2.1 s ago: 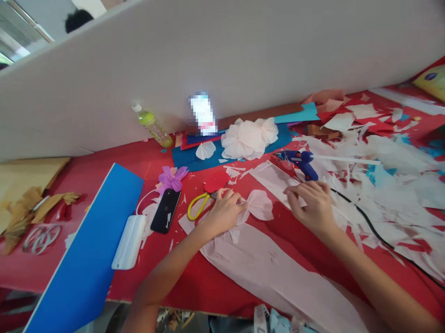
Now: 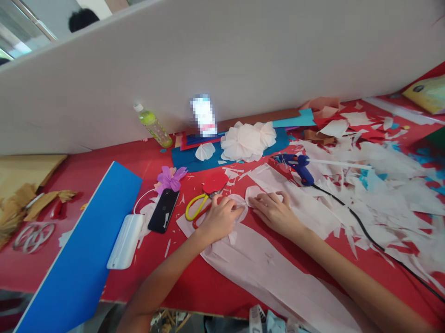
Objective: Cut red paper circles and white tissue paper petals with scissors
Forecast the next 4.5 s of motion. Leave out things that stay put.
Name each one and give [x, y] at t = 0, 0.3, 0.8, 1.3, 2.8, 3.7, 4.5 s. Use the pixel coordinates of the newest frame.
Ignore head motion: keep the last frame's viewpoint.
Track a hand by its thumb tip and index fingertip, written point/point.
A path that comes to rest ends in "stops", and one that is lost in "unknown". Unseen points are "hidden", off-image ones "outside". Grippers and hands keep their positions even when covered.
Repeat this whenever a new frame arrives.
white tissue paper petal: [238, 206] [242, 207] [241, 209] [246, 213] [244, 217] [247, 221] [243, 209]
left hand: [231, 215]/[244, 209] [236, 208]/[239, 204] [237, 206]/[236, 208] [242, 209]/[242, 210] [245, 203]/[245, 206] [238, 214]/[249, 212] [240, 213]/[250, 208]
right hand: [256, 208]/[250, 201] [260, 204]/[254, 199] [261, 201]/[258, 200] [252, 200]/[252, 204] [251, 204]/[251, 210] [253, 205]/[252, 210] [261, 198]/[259, 201]

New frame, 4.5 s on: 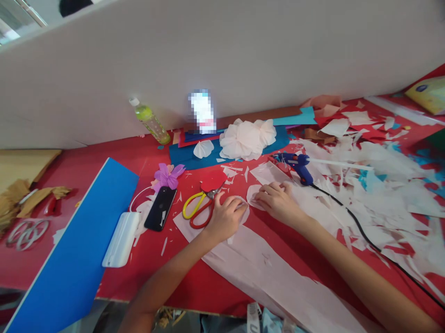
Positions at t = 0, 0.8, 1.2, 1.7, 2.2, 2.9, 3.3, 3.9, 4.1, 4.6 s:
white tissue paper petal: [241, 208] [240, 209] [241, 210] [247, 216] [249, 215] [250, 212] [247, 212] [245, 213] stops
left hand: [238, 212]/[248, 207] [235, 210]/[246, 204] [236, 211]/[246, 206] [238, 213]/[248, 208] [237, 211]/[250, 204] [236, 205]/[251, 200] [233, 205]/[251, 201] [234, 208]/[251, 207] [233, 207]/[251, 208] [231, 204]/[251, 207]
right hand: [259, 198]/[257, 200] [253, 203]/[249, 204] [249, 200]/[250, 203] [252, 199]/[251, 202] [259, 191]/[260, 193] [264, 196]/[264, 197] [261, 197]/[259, 198] [262, 199]/[262, 202] [264, 200]/[262, 202] [265, 202]/[262, 203]

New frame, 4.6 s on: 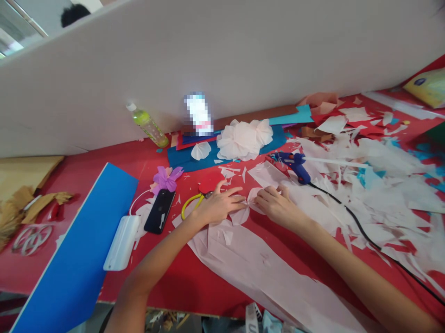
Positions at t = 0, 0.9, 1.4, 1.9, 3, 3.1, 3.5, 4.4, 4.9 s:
white tissue paper petal: [241, 214] [241, 213] [242, 213] [241, 211] [237, 205] [236, 206] [236, 207] [234, 204] [233, 203]
left hand: [228, 205]/[248, 208] [234, 206]/[248, 205] [234, 209]/[249, 205] [224, 210]/[250, 205] [220, 200]/[246, 203] [218, 202]/[246, 203] stops
right hand: [262, 202]/[259, 203] [262, 201]/[260, 203] [261, 201]/[259, 203] [270, 199]/[268, 201] [271, 207]/[261, 201] [266, 206]/[254, 200] [261, 207]/[247, 204] [270, 207]/[247, 206] [268, 207]/[247, 205]

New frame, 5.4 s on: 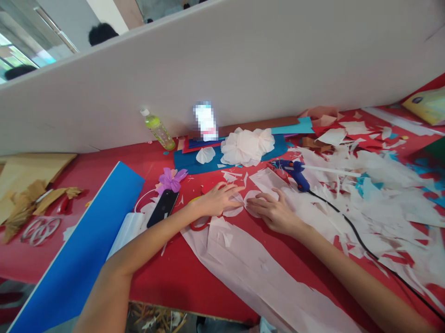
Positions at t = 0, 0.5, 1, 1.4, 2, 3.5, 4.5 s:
blue hot glue gun: [296, 171] [296, 171] [296, 171] [294, 171] [298, 169] [271, 203] [271, 202]
white tissue paper petal: [254, 202] [254, 212] stops
left hand: [222, 204]/[244, 206] [218, 205]/[244, 206] [219, 203]/[244, 206] [227, 207]/[249, 208] [224, 226]/[246, 223] [216, 226]/[229, 219] [216, 226]/[230, 220]
right hand: [266, 211]/[246, 208] [290, 201]/[281, 202] [311, 188]/[312, 178] [288, 181]/[294, 180] [290, 177]/[294, 181] [268, 210]/[264, 206] [267, 210]/[261, 205]

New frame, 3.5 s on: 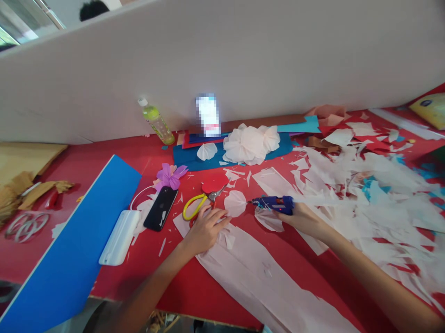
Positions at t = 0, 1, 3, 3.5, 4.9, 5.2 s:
blue hot glue gun: [277, 204] [277, 204] [309, 170] [312, 173] stops
white tissue paper petal: [269, 219] [269, 219] [269, 219] [265, 214] [255, 201] [255, 201]
right hand: [273, 212]/[268, 207] [272, 212]/[265, 206] [303, 178]/[315, 175] [273, 217]/[269, 217] [262, 208]/[260, 210] [262, 208]/[261, 210]

